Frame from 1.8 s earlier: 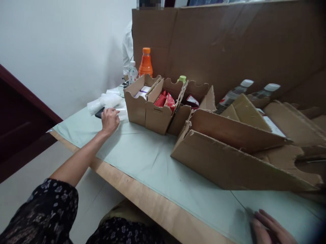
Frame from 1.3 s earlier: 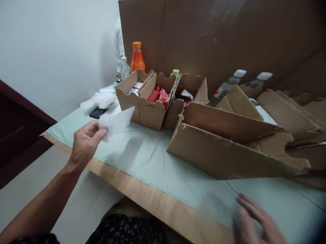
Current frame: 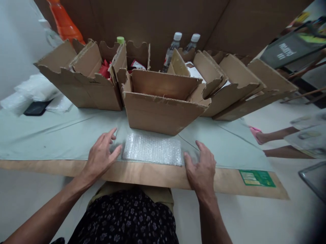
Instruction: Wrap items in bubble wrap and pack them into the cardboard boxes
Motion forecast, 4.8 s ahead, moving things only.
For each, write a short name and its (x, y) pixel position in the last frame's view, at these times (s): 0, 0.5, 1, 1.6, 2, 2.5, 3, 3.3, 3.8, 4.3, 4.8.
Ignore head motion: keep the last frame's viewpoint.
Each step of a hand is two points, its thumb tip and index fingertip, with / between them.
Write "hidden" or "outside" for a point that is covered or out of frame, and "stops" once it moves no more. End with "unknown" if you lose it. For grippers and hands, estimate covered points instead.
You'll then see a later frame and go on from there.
bubble wrap sheet: (152, 148) (154, 149) (157, 149) (155, 163) (152, 173) (151, 155) (148, 157) (147, 153) (151, 170) (230, 100) (173, 80)
left hand: (123, 146)/(120, 129) (142, 162)/(143, 145) (139, 157)/(144, 146) (131, 146)/(132, 144) (142, 166)/(152, 150) (142, 163)/(146, 150) (139, 167)/(144, 163) (138, 160)/(137, 152) (149, 170)/(146, 166) (144, 108)/(149, 94) (143, 113)/(147, 115)
right hand: (183, 150)/(190, 139) (168, 159)/(170, 145) (177, 155)/(171, 147) (177, 169)/(180, 152) (158, 201)/(153, 192) (165, 181)/(161, 169) (161, 167)/(157, 159) (155, 166)/(150, 160) (158, 173)/(163, 154) (251, 108)/(249, 96) (178, 77)/(180, 83)

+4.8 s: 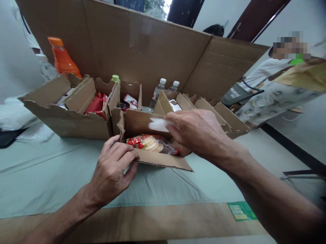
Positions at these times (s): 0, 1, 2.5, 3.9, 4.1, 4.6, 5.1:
bubble wrap sheet: (162, 125) (135, 131) (103, 138) (163, 132) (161, 130) (155, 116) (154, 106)
cardboard box with cracker packet: (152, 141) (150, 141) (143, 150) (171, 154) (165, 149) (156, 131) (152, 119)
right hand: (166, 122)/(167, 127) (181, 155)/(185, 136) (232, 201)/(214, 164) (174, 178)/(169, 170) (167, 176)/(167, 171) (160, 153)/(160, 158) (146, 152)/(145, 138)

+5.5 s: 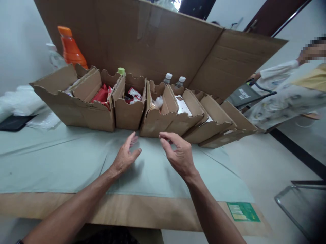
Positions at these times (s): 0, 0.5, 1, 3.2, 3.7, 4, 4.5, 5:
bubble wrap sheet: hidden hidden hidden (10, 118) (114, 181) (117, 177) (152, 202) (148, 206)
cardboard box with dark red packets: (130, 102) (127, 101) (121, 121) (158, 138) stops
left hand: (139, 149)/(135, 133) (119, 134)/(116, 126) (88, 160)/(84, 149) outside (106, 224)/(106, 219) (118, 230)/(120, 220) (121, 200)/(122, 182) (120, 194)/(119, 196)
right hand: (161, 138)/(156, 134) (133, 101)/(130, 98) (133, 132)/(127, 136) (175, 167)/(173, 164) (141, 201)/(142, 185) (125, 179)/(122, 167) (180, 197)/(183, 179) (177, 197)/(178, 182)

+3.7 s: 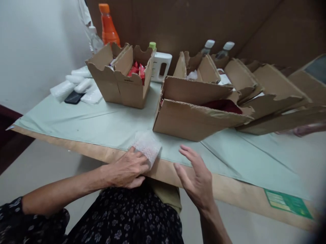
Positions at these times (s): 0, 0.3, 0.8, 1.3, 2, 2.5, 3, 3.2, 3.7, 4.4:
bubble wrap sheet: (147, 147) (150, 144) (182, 168) (178, 171) (165, 153) (165, 157) (152, 159) (148, 145) (138, 142) (137, 136)
left hand: (143, 175)/(142, 172) (152, 181)/(153, 175) (155, 160)/(156, 148) (154, 157)/(152, 158) (159, 168)/(167, 155) (138, 145)/(138, 142) (133, 130)/(136, 126) (139, 118)/(143, 115) (130, 170)/(135, 155) (129, 148)/(132, 140)
right hand: (174, 163)/(176, 151) (159, 146)/(155, 137) (213, 170)/(217, 158) (209, 170)/(210, 160) (180, 163)/(178, 151) (191, 152)/(190, 153) (179, 168)/(176, 165) (180, 177)/(168, 165) (153, 170)/(143, 163) (144, 159)/(139, 154)

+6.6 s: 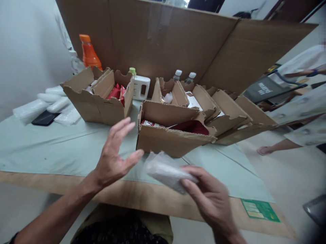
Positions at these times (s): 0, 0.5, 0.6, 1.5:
bubble wrap sheet: (168, 172) (184, 116) (174, 122) (167, 137)
left hand: (138, 157)/(136, 135) (144, 143)/(149, 140) (144, 143)/(150, 139) (148, 143)/(150, 139)
right hand: (175, 178)/(170, 174) (199, 115)/(192, 117) (186, 117)/(180, 121) (174, 133)/(170, 137)

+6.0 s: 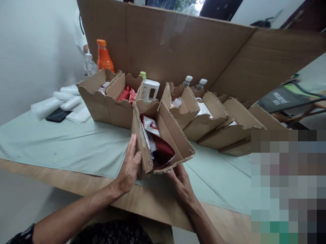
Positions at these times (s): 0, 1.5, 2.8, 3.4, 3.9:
bubble wrap sheet: (150, 142) (147, 101) hidden hidden hidden
cardboard box with dark red packets: (158, 138) (151, 107) (151, 100) stops
cardboard box with bright red snack bags: (124, 101) (124, 101) (117, 126) (159, 161) (180, 133)
left hand: (138, 154)/(135, 136) (142, 125)/(142, 129) (85, 133)/(78, 126) (118, 179)/(121, 163) (129, 150)/(133, 141)
right hand: (167, 167)/(165, 153) (156, 147)/(153, 138) (130, 149)/(122, 150) (173, 193)/(176, 190) (179, 164)/(182, 159)

